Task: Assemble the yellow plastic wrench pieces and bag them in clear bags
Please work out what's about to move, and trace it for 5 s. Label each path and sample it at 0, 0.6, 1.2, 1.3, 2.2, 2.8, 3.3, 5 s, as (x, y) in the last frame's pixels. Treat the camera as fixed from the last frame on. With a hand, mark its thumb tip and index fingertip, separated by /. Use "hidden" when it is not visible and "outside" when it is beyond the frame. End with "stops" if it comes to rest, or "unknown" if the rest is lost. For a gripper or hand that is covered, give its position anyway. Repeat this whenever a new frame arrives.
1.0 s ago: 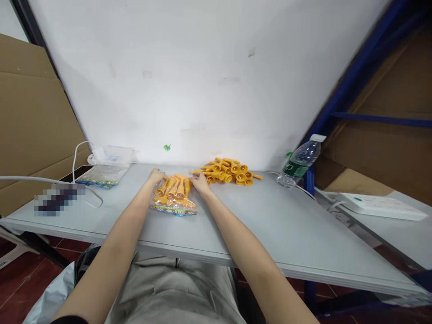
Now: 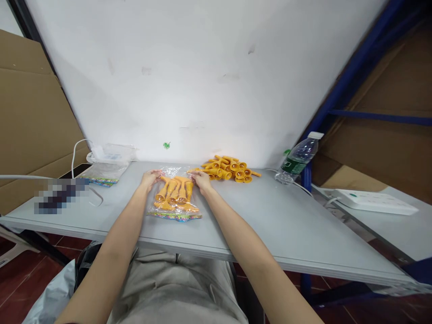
clear bag of yellow wrenches: (175, 194) (177, 194) (177, 194) (177, 195) (177, 197) (177, 195) (180, 200) (267, 178)
left hand: (163, 173)/(161, 171) (160, 176)/(162, 177) (161, 172)/(162, 175) (162, 170)/(160, 172) (168, 176)/(164, 175) (172, 169)/(168, 167) (177, 168)/(174, 165) (167, 170)/(165, 169)
right hand: (191, 175)/(191, 174) (198, 180)/(193, 178) (193, 177)/(194, 178) (194, 178)/(195, 176) (192, 180)/(191, 176) (180, 172)/(185, 174) (183, 180)/(187, 181) (263, 175)/(281, 179)

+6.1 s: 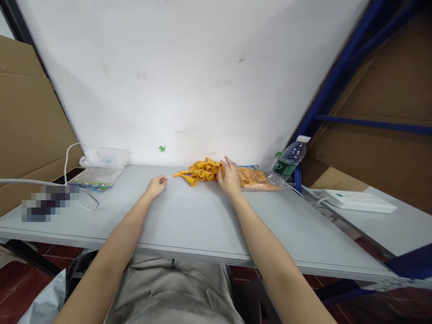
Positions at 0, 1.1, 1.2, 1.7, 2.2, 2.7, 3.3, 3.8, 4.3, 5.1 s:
clear bag with colorful header: hidden (104, 174) (105, 171) (160, 173) (153, 178) (150, 178) (144, 178) (145, 179) (161, 180) (166, 181)
yellow plastic wrench: (188, 179) (188, 179) (188, 179) (188, 179) (188, 179) (187, 170) (180, 185) (179, 186) (178, 187) (159, 181)
left hand: (164, 181)/(167, 181) (116, 168)/(117, 162) (119, 164)/(121, 155) (154, 188)/(165, 188) (146, 185)/(148, 186) (150, 183)/(148, 179) (146, 179)/(144, 181) (163, 182)/(162, 182) (167, 178)/(167, 178) (140, 176)/(144, 175)
right hand: (221, 170)/(219, 161) (206, 179)/(200, 173) (206, 179)/(200, 173) (194, 182)/(191, 180) (188, 183)/(188, 178) (195, 177)/(195, 171) (188, 189)/(188, 183) (186, 190)/(187, 185) (180, 191)/(181, 187) (164, 187)/(168, 183)

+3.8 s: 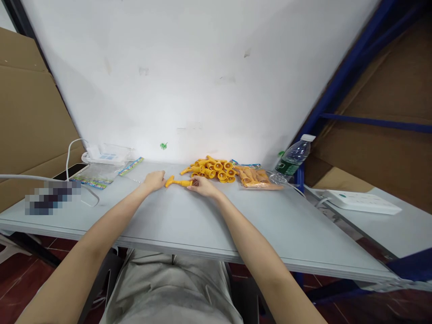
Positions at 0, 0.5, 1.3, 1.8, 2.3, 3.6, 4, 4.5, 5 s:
clear bag with colorful header: (146, 176) (162, 177) (167, 178) (163, 177) (152, 178) (157, 179) stops
yellow plastic wrench: (180, 183) (179, 184) (160, 178) (158, 179) (154, 177) (159, 179) (160, 181) (164, 185) (163, 185)
yellow plastic wrench: (192, 170) (192, 170) hidden hidden (192, 168) (184, 175) (181, 175) (174, 177) (168, 176)
left hand: (164, 179)/(163, 179) (168, 175)/(168, 175) (141, 172)/(145, 172) (150, 176)/(154, 174) (150, 173)/(150, 169) (154, 175)/(154, 172) (155, 176)/(155, 171) (161, 177)/(161, 173) (159, 177)/(158, 173)
right hand: (186, 188)/(188, 182) (181, 189)/(182, 184) (165, 184)/(169, 180) (170, 180)/(170, 178) (198, 171)/(199, 166) (187, 178)/(191, 172) (184, 180)/(187, 174) (176, 182)/(180, 179) (170, 183)/(173, 178)

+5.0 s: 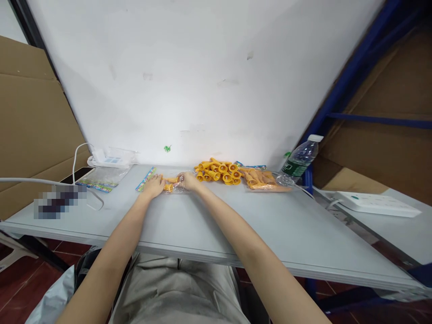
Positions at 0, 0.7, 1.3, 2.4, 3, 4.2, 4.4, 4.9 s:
yellow plastic wrench: (173, 179) (169, 175) (165, 173) (163, 174) (163, 174) (165, 174) (167, 174) (170, 179)
yellow plastic wrench: hidden hidden (202, 175) (196, 181) (196, 181) (191, 182) (191, 177) (189, 180)
left hand: (163, 180)/(162, 176) (164, 180)/(163, 175) (163, 180)/(159, 175) (159, 179)/(158, 176) (159, 180)/(159, 175) (166, 178)/(167, 173) (168, 178)/(169, 173) (170, 180)/(173, 178)
right hand: (175, 186)/(177, 181) (170, 179)/(173, 177) (201, 173)/(197, 171) (199, 184)/(191, 178) (196, 183)/(190, 177) (200, 185)/(198, 188) (198, 181)/(197, 184) (198, 183)/(196, 185)

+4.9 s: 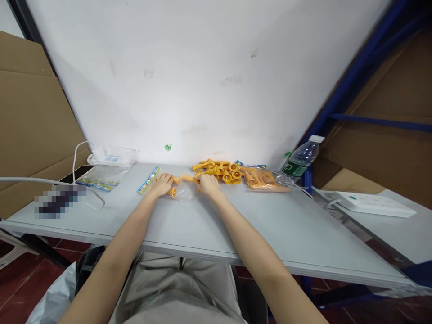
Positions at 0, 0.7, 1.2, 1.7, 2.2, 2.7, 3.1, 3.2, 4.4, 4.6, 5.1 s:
yellow plastic wrench: (190, 179) (178, 180) (175, 179) (173, 178) (171, 178) (171, 177) (170, 177) (170, 177) hidden hidden hidden
yellow plastic wrench: hidden hidden hidden (202, 172) (201, 172) (206, 168) (201, 174) (194, 179) (178, 186) (177, 186) (171, 184)
left hand: (171, 179)/(174, 178) (163, 174)/(163, 170) (164, 178)/(169, 172) (166, 178)/(171, 174) (165, 178)/(169, 174) (163, 178)/(167, 172) (160, 175)/(162, 169) (158, 174)/(159, 169) (160, 170)/(162, 169) (161, 172)/(161, 170) (156, 174)/(160, 170)
right hand: (199, 182)/(197, 184) (188, 183)/(186, 180) (187, 186)/(183, 183) (204, 175)/(198, 171) (208, 177)/(203, 172) (211, 172)/(207, 169) (204, 168)/(207, 164) (201, 171)/(202, 169) (190, 188)/(188, 181) (191, 188)/(192, 185) (201, 171)/(195, 167)

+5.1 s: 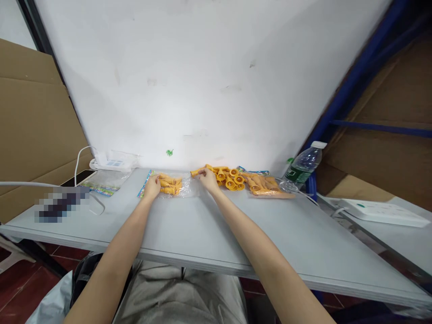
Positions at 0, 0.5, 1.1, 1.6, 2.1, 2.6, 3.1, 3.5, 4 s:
yellow plastic wrench: (199, 172) (199, 173) (198, 180) (189, 186) (180, 185) (179, 186) hidden hidden hidden
left hand: (157, 179)/(161, 175) (155, 179)/(159, 176) (158, 179)/(162, 176) (164, 179)/(168, 178) (167, 175)/(171, 179) (169, 178)/(169, 177) (162, 175)/(166, 176) (165, 179)/(166, 175) (157, 179)/(159, 174)
right hand: (202, 177)/(197, 173) (201, 175)/(197, 173) (202, 183)/(198, 183) (196, 191)/(193, 189) (185, 188)/(184, 186) (193, 189)/(192, 185) (189, 188)/(189, 183) (189, 193)/(189, 186) (195, 185)/(192, 183)

